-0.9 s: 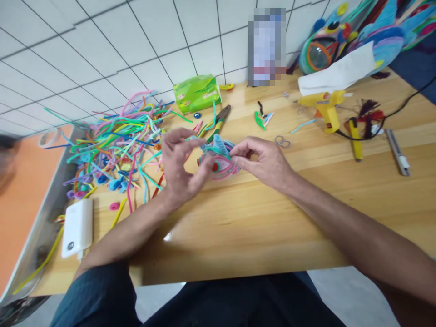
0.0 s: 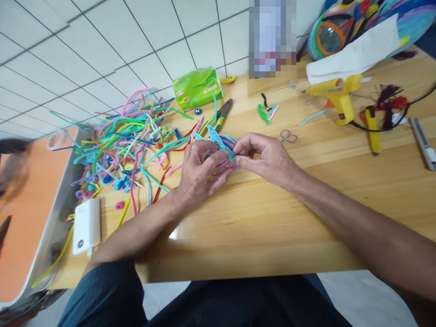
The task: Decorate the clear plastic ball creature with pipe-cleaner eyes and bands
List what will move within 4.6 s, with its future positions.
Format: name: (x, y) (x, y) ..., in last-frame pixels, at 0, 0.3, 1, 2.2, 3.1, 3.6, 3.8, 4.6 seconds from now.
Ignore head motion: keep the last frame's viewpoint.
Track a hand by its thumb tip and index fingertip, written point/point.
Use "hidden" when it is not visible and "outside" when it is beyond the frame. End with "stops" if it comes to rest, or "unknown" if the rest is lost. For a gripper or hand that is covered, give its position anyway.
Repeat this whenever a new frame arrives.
right hand: (234, 160)/(235, 156) (234, 160)/(235, 156) (237, 159)/(237, 158) (234, 162)/(235, 151) (236, 163)/(235, 152) (236, 162)/(235, 149) (235, 164)/(234, 151) (244, 153)/(248, 149)

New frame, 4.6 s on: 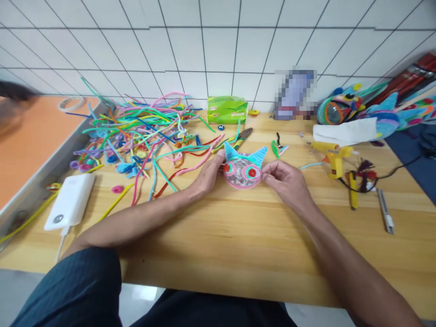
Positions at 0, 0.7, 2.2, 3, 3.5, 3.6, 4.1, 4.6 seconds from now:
clear plastic ball creature with pipe-cleaner ears and bands: (243, 171) (251, 168) (246, 173) (243, 173) stops
right hand: (259, 177)/(263, 174) (271, 163)/(264, 164) (252, 175)/(261, 167) (247, 178)/(258, 170) (245, 179)/(256, 171) (244, 180)/(255, 171) (242, 181)/(253, 171) (241, 181)/(253, 171)

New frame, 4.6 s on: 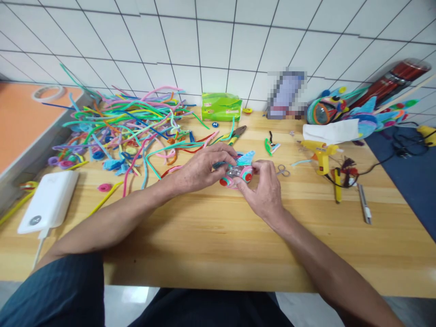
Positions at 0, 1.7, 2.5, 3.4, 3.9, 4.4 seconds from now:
yellow hot glue gun: (321, 152) (321, 152) (321, 152) (293, 158) (325, 150) (310, 153)
left hand: (225, 166)/(236, 169) (237, 187)/(240, 168) (233, 183)/(237, 161) (232, 184)/(237, 161) (233, 185)/(240, 163) (233, 185)/(238, 159)
right hand: (235, 178)/(247, 167) (245, 177)/(239, 173) (324, 164)/(336, 162) (301, 170)/(301, 157) (311, 158)/(313, 153) unknown

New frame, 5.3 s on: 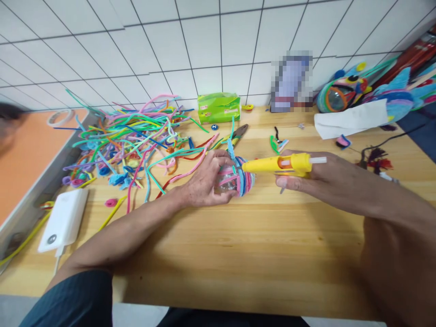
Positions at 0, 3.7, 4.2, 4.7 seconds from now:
yellow hot glue gun: (283, 165) hidden (352, 149) (341, 148)

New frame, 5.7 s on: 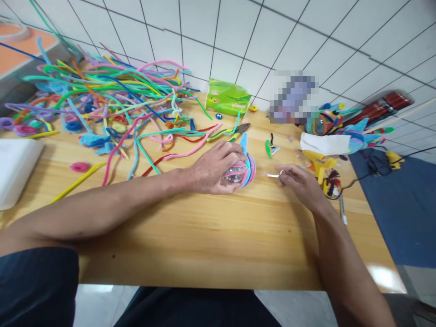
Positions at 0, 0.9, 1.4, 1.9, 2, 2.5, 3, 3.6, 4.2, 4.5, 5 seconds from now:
small metal scissors: (278, 175) (270, 169) (270, 170) (269, 172) (269, 171) (269, 172) (269, 173) (270, 173) (270, 175) stops
right hand: (279, 177)/(276, 172) (265, 170)/(257, 171) (264, 171)/(255, 173) (263, 172)/(253, 173) (262, 172)/(253, 172) (259, 172)/(254, 174) (259, 173)/(253, 174) (260, 173)/(253, 173) (260, 173)/(253, 173) (259, 174)/(252, 174) (257, 176)/(250, 175)

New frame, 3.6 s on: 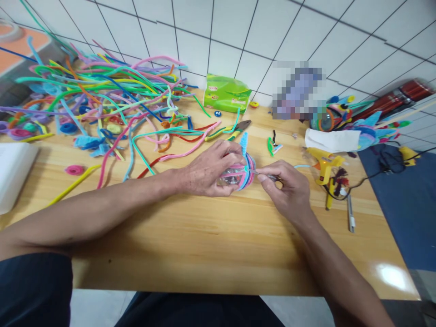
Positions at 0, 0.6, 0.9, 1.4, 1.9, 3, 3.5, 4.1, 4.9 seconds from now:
small metal scissors: (268, 176) (268, 178) (268, 179) (267, 181) (266, 181) (267, 182) (265, 185) (261, 194) (266, 188)
right hand: (260, 174)/(252, 175) (259, 174)/(252, 174) (258, 175)/(251, 176) (257, 178)/(249, 177) (256, 178)/(249, 178) (257, 177)/(249, 176) (258, 179)/(249, 178) (257, 183)/(250, 190) (261, 182)/(251, 182)

